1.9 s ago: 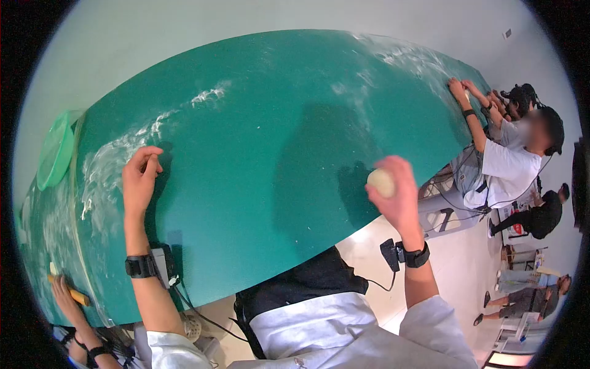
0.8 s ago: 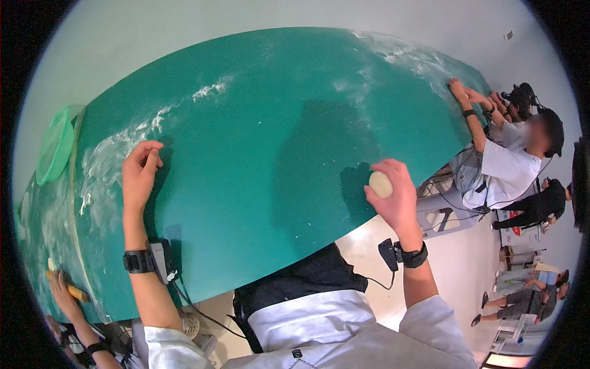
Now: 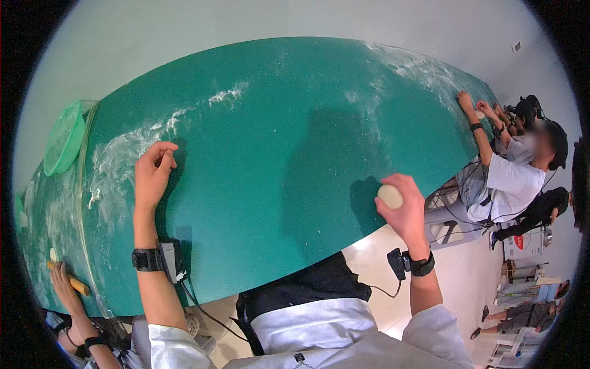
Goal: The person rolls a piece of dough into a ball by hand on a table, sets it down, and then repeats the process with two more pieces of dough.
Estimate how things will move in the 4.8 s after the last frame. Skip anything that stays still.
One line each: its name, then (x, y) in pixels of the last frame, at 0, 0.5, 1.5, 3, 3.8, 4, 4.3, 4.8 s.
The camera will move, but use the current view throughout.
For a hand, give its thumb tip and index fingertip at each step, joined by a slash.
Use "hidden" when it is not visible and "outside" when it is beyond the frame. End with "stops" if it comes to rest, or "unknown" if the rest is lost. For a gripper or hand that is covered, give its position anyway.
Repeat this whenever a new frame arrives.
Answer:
pale dough ball: (391, 196) (394, 198) (398, 190) (379, 183) (373, 181) (373, 197) (373, 185) (375, 182)
right hand: (381, 201)/(386, 181) (385, 191)/(398, 172) (385, 193)/(396, 171) (372, 181)/(377, 171) (362, 169)/(367, 167) (362, 192)/(367, 189) (364, 175)/(370, 169) (364, 179)/(372, 166)

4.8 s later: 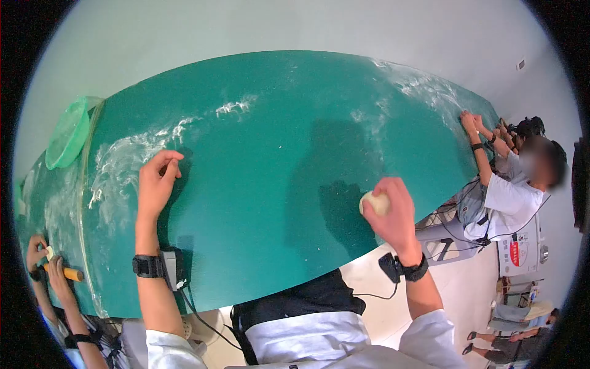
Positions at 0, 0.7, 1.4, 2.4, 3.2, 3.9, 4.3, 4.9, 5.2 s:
pale dough ball: (376, 204) (367, 218) (379, 213) (383, 215) (373, 207) (369, 219) (371, 220) (380, 223) (375, 210)
right hand: (365, 201)/(374, 188) (355, 215)/(362, 209) (376, 201)/(380, 197) (377, 203)/(382, 202) (360, 203)/(365, 198) (356, 213)/(361, 209) (360, 214)/(364, 210) (370, 208)/(375, 209) (362, 205)/(368, 202)

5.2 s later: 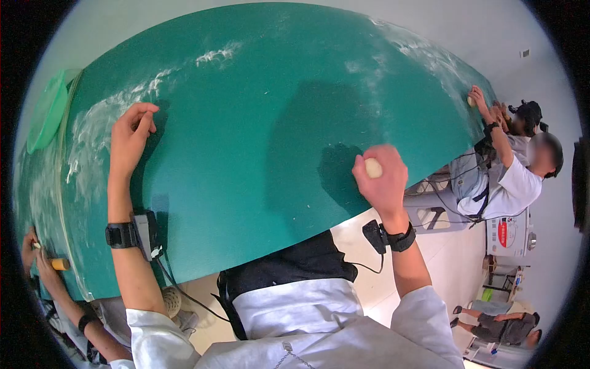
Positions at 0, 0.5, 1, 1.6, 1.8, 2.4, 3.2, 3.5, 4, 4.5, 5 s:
pale dough ball: (373, 168) (380, 179) (385, 175) (375, 178) (378, 165) (377, 184) (374, 184) (387, 183) (383, 176) (377, 185) (379, 174)
right hand: (359, 161)/(365, 158) (378, 156)/(382, 154) (372, 159)/(380, 159) (363, 167)/(369, 164) (366, 157)/(371, 155) (367, 170)/(373, 165) (362, 171)/(369, 171) (378, 162)/(385, 164) (375, 169)/(379, 165) (366, 176)/(371, 171) (369, 164)/(371, 163)

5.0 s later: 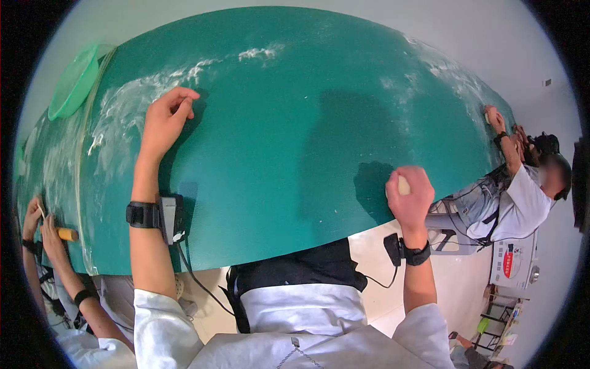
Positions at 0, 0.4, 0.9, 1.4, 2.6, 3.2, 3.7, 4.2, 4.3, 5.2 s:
pale dough ball: (404, 185) (407, 186) (402, 179) (401, 186) (394, 187) (405, 183) (399, 190) (396, 187) (401, 179) (395, 197)
right hand: (395, 175)/(397, 174) (398, 178)/(398, 178) (400, 165)/(406, 161) (391, 177)/(394, 174) (382, 178)/(387, 177) (400, 162)/(407, 165) (389, 176)/(396, 179) (387, 177)/(394, 177) (391, 172)/(397, 170) (388, 181)/(394, 183)

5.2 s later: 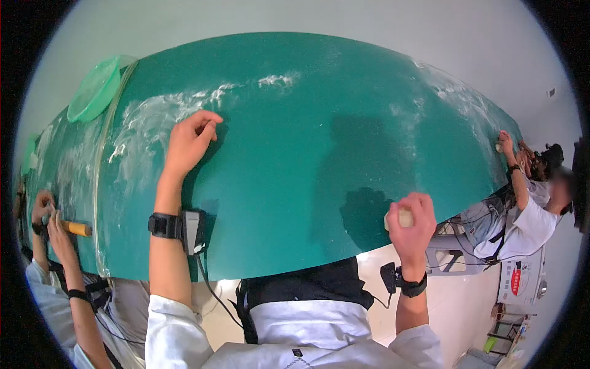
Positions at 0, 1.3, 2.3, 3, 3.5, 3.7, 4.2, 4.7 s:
pale dough ball: (401, 219) (396, 215) (411, 207) (409, 208) (404, 206) (401, 204) (406, 198) (396, 211)
right hand: (395, 204)/(400, 206) (393, 204)/(395, 204) (400, 193)/(407, 192) (398, 198)/(404, 196) (396, 195)/(403, 194) (392, 195)/(399, 193) (395, 191)/(402, 189) (385, 201)/(393, 197)

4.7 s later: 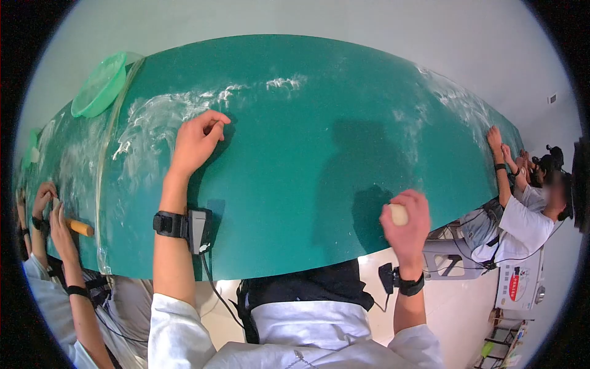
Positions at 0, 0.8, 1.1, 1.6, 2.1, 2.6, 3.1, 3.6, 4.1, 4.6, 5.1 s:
pale dough ball: (398, 214) (398, 209) (403, 212) (399, 206) (409, 214) (403, 211) (414, 215) (404, 214) (411, 211) (402, 215) (410, 217)
right hand: (389, 205)/(396, 201) (391, 202)/(398, 198) (392, 205)/(400, 202) (389, 208)/(402, 195) (395, 208)/(409, 199) (396, 210)/(406, 201) (405, 210)/(417, 203) (399, 210)/(408, 201) (398, 206)/(409, 199) (397, 212)/(406, 204) (397, 214)/(409, 203)

